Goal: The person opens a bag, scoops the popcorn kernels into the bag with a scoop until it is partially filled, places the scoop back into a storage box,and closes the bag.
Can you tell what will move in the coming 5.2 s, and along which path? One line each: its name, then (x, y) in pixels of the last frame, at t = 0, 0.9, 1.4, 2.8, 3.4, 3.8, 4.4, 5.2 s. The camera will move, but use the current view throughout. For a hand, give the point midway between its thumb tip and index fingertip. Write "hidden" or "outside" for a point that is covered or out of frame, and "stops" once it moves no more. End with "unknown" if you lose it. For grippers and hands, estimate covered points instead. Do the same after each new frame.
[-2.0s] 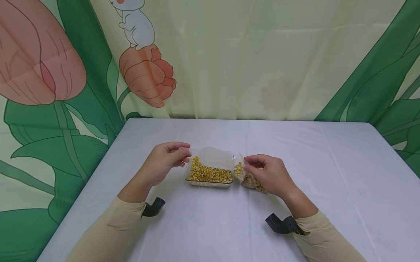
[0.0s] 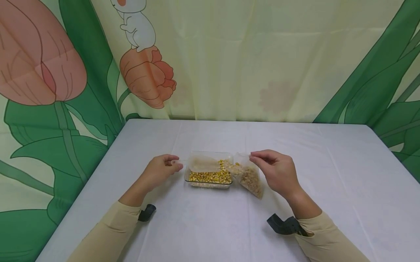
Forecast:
left hand: (182, 163) (210, 163) (231, 167) (238, 164) (243, 165) (239, 153) (244, 155) (244, 158)
right hand: (255, 158) (253, 159) (254, 160) (262, 166) (256, 172) (259, 171) (267, 165) (277, 157)

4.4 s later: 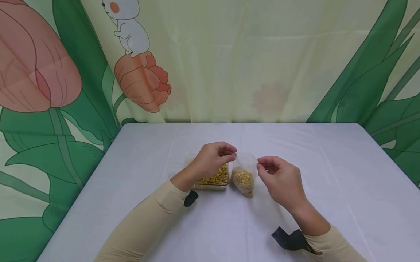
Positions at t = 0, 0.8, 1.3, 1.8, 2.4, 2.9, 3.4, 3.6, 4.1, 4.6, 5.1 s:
right hand: (261, 165) (270, 157) (264, 158) (248, 159) (245, 160) (245, 161) (253, 161) (259, 161) (268, 162) (272, 162) (274, 162)

